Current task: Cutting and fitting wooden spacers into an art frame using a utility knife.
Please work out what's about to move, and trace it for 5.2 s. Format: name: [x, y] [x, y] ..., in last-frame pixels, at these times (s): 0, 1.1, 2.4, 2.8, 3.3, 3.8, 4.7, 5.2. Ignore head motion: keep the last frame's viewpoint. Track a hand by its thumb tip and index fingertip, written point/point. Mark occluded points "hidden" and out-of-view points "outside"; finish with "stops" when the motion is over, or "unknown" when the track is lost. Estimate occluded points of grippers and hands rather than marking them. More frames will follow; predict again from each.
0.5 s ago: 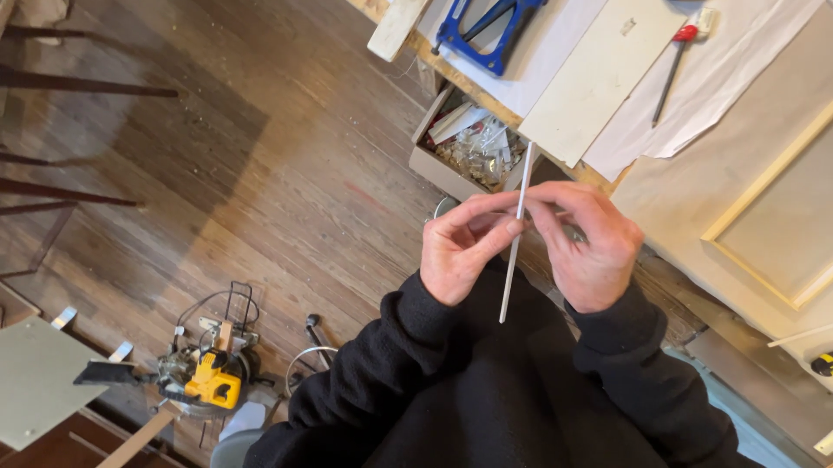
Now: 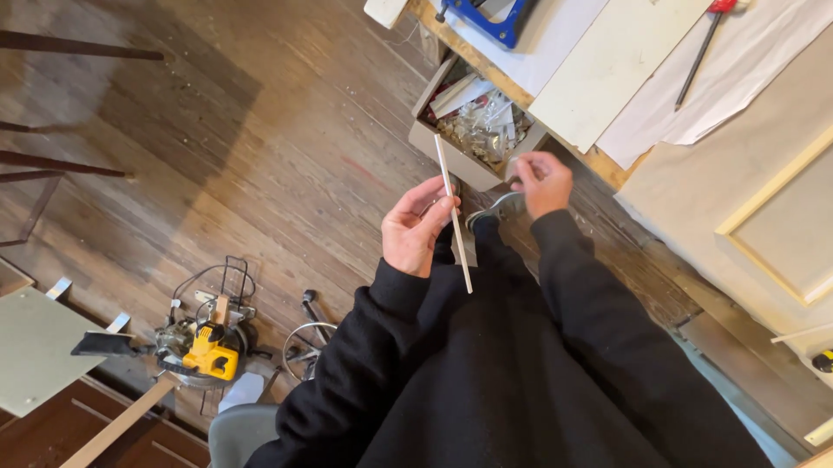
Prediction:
short thin pale wooden spacer strip: [453, 213] [482, 179] [500, 169] [495, 170] [465, 167] [401, 191] [607, 224] [727, 301]
left hand: [451, 202]/[441, 181] [499, 219]/[505, 195] [512, 217]/[518, 194] [509, 215]/[514, 191] [477, 195]/[477, 174] [418, 217]/[414, 197] [616, 256]/[622, 243] [738, 326]/[743, 311]
right hand: [519, 162]/[522, 159] [511, 247]/[521, 238] [523, 243]/[532, 230] [523, 248]/[535, 235] [524, 212]/[521, 214] [527, 165]/[531, 162] [647, 291]/[644, 276] [762, 353]/[759, 341]

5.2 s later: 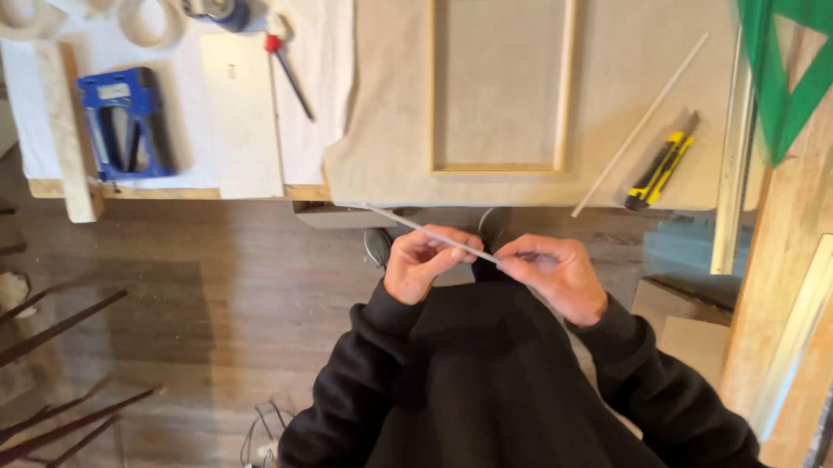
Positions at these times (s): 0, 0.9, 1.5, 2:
short thin pale wooden spacer strip: [435, 235] [575, 167] [554, 169] [532, 180]
left hand: [461, 249]/[462, 232] [598, 191]/[599, 172] [523, 177]/[527, 173] [502, 193]/[512, 169]
right hand: [499, 258]/[499, 247] [610, 209]/[603, 205] [622, 173]/[623, 157] [593, 189]/[587, 180]

